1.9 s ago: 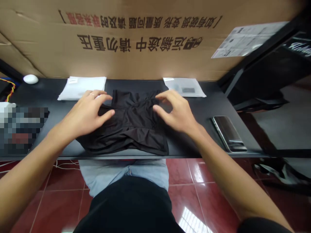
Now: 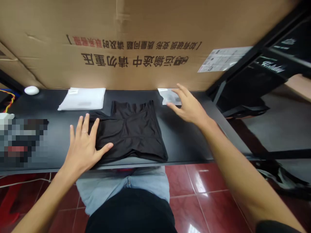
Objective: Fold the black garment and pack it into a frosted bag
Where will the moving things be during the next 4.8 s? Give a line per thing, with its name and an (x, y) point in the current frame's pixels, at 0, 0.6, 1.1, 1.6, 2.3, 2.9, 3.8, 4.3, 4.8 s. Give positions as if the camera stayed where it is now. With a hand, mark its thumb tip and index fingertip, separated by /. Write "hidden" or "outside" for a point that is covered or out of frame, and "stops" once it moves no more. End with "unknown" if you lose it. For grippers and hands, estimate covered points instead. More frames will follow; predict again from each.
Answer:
black balaclava garment: hidden hidden hidden hidden hidden hidden (131, 134) (130, 139) (150, 125)
frosted plastic bag: (172, 97) (169, 88) (134, 124) (133, 124) (136, 124) (135, 125) (133, 122) (127, 112) (105, 106)
left hand: (111, 141)/(99, 119) (130, 147)/(127, 130) (132, 142)/(130, 142) (152, 132)/(152, 130) (144, 134)/(143, 137) (113, 140)/(114, 136) (124, 125)/(118, 123) (113, 113)/(112, 111) unknown
right hand: (166, 106)/(169, 90) (178, 100)/(174, 88) (155, 130)/(139, 124) (160, 133)/(155, 132) (161, 133)/(158, 136) (160, 133)/(158, 136) (136, 133)/(131, 126) (140, 144)/(132, 136) (166, 124)/(155, 124)

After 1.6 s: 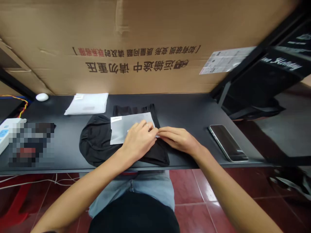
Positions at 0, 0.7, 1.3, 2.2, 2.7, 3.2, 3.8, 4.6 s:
black balaclava garment: hidden hidden hidden (131, 137) (129, 142) (151, 128) (149, 137) (132, 131)
frosted plastic bag: (132, 127) (135, 127) (134, 128) (133, 125) (127, 115) (107, 110) (86, 105) (86, 105)
left hand: (153, 135)/(153, 133) (145, 137)/(144, 140) (114, 143)/(115, 139) (125, 128)/(119, 126) (114, 116)/(114, 115) unknown
right hand: (161, 136)/(156, 135) (161, 136)/(159, 139) (161, 137)/(159, 139) (137, 137)/(132, 129) (139, 147)/(131, 139) (167, 127)/(155, 127) (166, 135)/(154, 131) (157, 133)/(157, 132)

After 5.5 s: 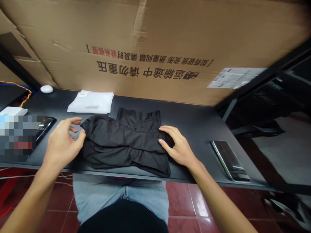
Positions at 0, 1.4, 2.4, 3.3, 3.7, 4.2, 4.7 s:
black balaclava garment: (124, 135) (124, 152) (126, 140) stops
left hand: (86, 129)/(83, 118) (81, 157)/(87, 154) (122, 111)/(123, 103) (108, 144)/(109, 121) (80, 131)/(86, 120) (83, 133)/(89, 120) (83, 133)/(89, 121)
right hand: (160, 139)/(159, 131) (172, 179)/(167, 170) (156, 112)/(160, 110) (154, 149)/(153, 125) (169, 136)/(164, 124) stops

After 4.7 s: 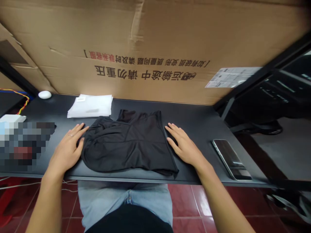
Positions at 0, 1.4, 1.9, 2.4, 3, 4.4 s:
left hand: (84, 138)/(89, 126) (85, 139)/(90, 127) (85, 138)/(89, 127) (94, 124)/(95, 118) (122, 112)/(123, 110) (121, 138)/(126, 132)
right hand: (168, 138)/(164, 126) (168, 139)/(164, 127) (168, 138)/(164, 127) (167, 130)/(164, 121) (159, 115)/(159, 113) (160, 143)/(154, 134)

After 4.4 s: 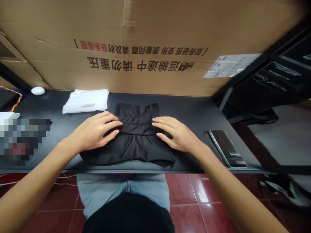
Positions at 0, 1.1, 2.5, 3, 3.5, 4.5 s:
black balaclava garment: (130, 137) (127, 141) (122, 127) (119, 126) (132, 123) (130, 120)
left hand: (117, 131)/(123, 125) (84, 164)/(96, 153) (88, 122)/(83, 125) (84, 120)/(78, 124) (131, 113)/(128, 114) (121, 119)/(114, 121)
right hand: (157, 135)/(151, 126) (166, 163)/(159, 153) (142, 135)/(136, 124) (119, 149)/(113, 129) (135, 139)/(130, 131) (137, 144)/(127, 134)

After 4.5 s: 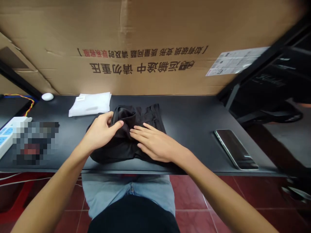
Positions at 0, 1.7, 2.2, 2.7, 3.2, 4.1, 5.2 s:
black balaclava garment: (132, 122) (144, 132) (158, 120) (155, 122) (158, 119) (137, 116) (133, 125)
frosted plastic bag: (91, 104) (91, 104) (91, 104) (92, 102) (105, 98) (138, 101) (132, 121)
left hand: (122, 120)/(116, 123) (146, 120)/(145, 122) (95, 113)/(99, 106) (95, 110)/(95, 109) (99, 100)/(100, 99) (126, 112)/(132, 111) (124, 128)/(127, 126)
right hand: (138, 145)/(128, 135) (151, 136)/(147, 138) (155, 123)/(158, 112) (156, 126)/(149, 114) (159, 122)/(154, 108) (144, 118)/(134, 108) (136, 137)/(128, 133)

